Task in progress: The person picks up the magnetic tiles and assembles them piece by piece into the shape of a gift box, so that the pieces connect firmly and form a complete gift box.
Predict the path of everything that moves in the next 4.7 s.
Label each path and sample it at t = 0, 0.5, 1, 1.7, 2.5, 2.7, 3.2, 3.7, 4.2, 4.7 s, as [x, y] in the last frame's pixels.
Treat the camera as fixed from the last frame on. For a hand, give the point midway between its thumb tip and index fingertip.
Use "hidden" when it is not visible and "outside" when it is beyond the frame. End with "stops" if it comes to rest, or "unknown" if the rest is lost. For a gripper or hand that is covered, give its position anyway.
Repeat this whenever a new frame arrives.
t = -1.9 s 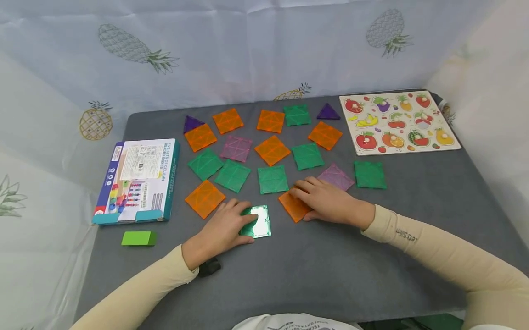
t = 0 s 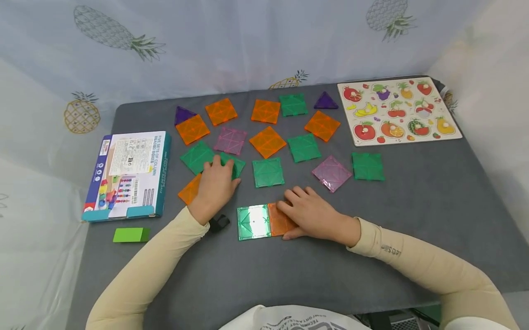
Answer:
green square magnetic tile: [231, 167] [241, 182] [253, 193] [253, 191] [252, 193] [251, 185] stops
green square magnetic tile: [268, 172] [268, 172] [269, 172] [284, 168] [280, 190] [280, 181] stops
orange square magnetic tile: [191, 191] [191, 191] [191, 191] [191, 191] [191, 191] [191, 191] [201, 192] [213, 196] [215, 182] [220, 194]
left hand: [235, 173] [241, 183] [254, 196] [251, 194] [251, 196] [245, 191] [202, 200] [212, 200] [219, 194] [219, 195]
right hand: [283, 227] [282, 219] [272, 179] [288, 171] [283, 193] [283, 196] [270, 224] unknown

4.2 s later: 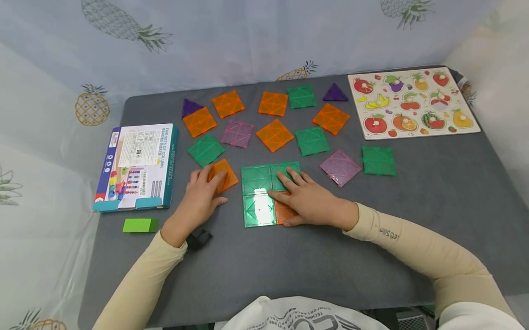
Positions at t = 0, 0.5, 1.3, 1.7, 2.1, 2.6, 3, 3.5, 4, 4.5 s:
orange square magnetic tile: [222, 176] [226, 188] [225, 183] [228, 182] stops
purple square magnetic tile: [340, 167] [340, 167] [340, 167] [340, 167] [340, 167] [339, 165] [332, 168] [318, 173] stops
green square magnetic tile: [206, 150] [206, 150] [206, 150] [206, 150] [206, 150] [209, 149] [209, 149] [208, 150] [208, 150] [216, 178]
left hand: [225, 187] [226, 188] [224, 185] [229, 184] [223, 170] [208, 152] [208, 152] unknown

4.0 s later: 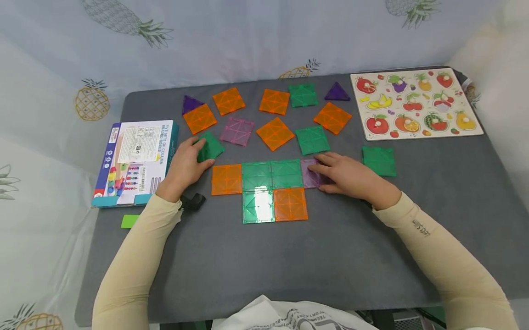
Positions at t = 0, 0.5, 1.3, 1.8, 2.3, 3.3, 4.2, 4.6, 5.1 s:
green square magnetic tile: [208, 148] [216, 176] [224, 206] [227, 207] [228, 211] stops
green square magnetic tile: [312, 140] [312, 140] [312, 140] [312, 140] [311, 140] [306, 143] [325, 206] [321, 202] [322, 202]
left hand: [206, 149] [215, 179] [225, 212] [226, 215] [226, 217] [226, 218] [227, 218] [235, 186] [241, 131]
right hand: [315, 179] [313, 180] [313, 180] [312, 179] [308, 151] [306, 136] [319, 215] [314, 213] [311, 210]

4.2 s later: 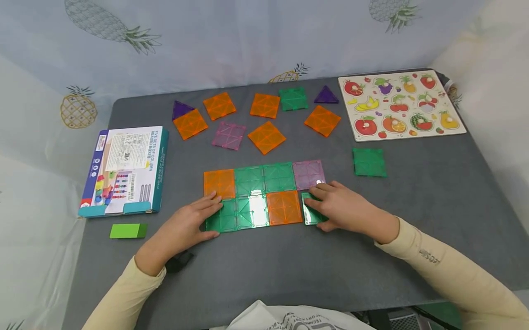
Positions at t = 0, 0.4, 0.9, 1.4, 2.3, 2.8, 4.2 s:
purple square magnetic tile: [229, 136] [229, 136] [231, 134] [235, 140] [235, 142] [236, 142] [240, 140]
orange square magnetic tile: [267, 138] [267, 138] [267, 138] [267, 138] [268, 138] [275, 147] [276, 149]
left hand: [219, 222] [227, 190] [232, 135] [236, 143] [236, 147] [235, 147] [240, 146]
right hand: [312, 217] [306, 215] [304, 211] [300, 192] [270, 137] [279, 153] [272, 158]

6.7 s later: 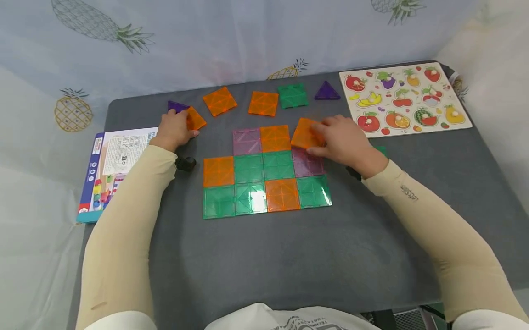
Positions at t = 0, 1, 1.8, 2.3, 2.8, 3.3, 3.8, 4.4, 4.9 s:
orange square magnetic tile: [308, 135] [288, 229] stops
orange square magnetic tile: [192, 120] [195, 127] [194, 122] [210, 145] [258, 228] stops
left hand: [190, 122] [191, 128] [186, 128] [210, 144] [265, 228] [266, 236] [266, 239] [254, 218] [204, 180]
right hand: [311, 143] [286, 235] [287, 235] [287, 235] [287, 235] [286, 235] [287, 234] [288, 226] [289, 168]

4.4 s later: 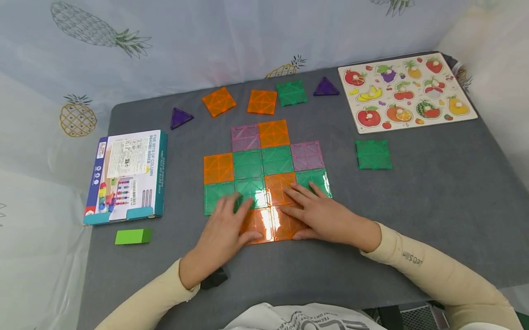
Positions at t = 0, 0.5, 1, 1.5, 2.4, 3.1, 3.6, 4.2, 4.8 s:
green square magnetic tile: [250, 192] [250, 192] [250, 192] [250, 192] [250, 192] [252, 190] [250, 178] stops
orange square magnetic tile: [280, 189] [280, 189] [280, 189] [280, 189] [280, 189] [282, 187] [279, 175] stops
green square magnetic tile: [248, 164] [248, 164] [248, 164] [248, 164] [248, 164] [249, 162] [247, 151] stops
green square magnetic tile: [278, 159] [278, 159] [278, 159] [278, 159] [278, 159] [278, 159] [275, 148] stops
orange square magnetic tile: [218, 168] [218, 168] [218, 164] [225, 160] [230, 158] [228, 155] [228, 145] stops
purple square magnetic tile: [307, 156] [307, 156] [307, 156] [307, 156] hidden [307, 152] [305, 143] [305, 139] [295, 131]
green square magnetic tile: [218, 197] [219, 198] [219, 195] [226, 192] [232, 191] [231, 188] [230, 176] stops
green square magnetic tile: [314, 182] [314, 182] [314, 182] [314, 182] hidden [307, 180] [307, 170] [310, 167] [299, 160]
orange square magnetic tile: [288, 223] [288, 223] [288, 223] [288, 223] [288, 223] [289, 218] [286, 206] stops
orange square magnetic tile: [257, 225] [257, 225] [257, 225] [257, 225] [257, 225] [256, 222] [254, 210] stops
left hand: [254, 217] [203, 179] [202, 178] [221, 177] [228, 182] [241, 192] [240, 180] stops
right hand: [287, 224] [288, 165] [268, 136] [261, 132] [276, 164] [298, 187] [302, 169] [306, 153] [288, 161]

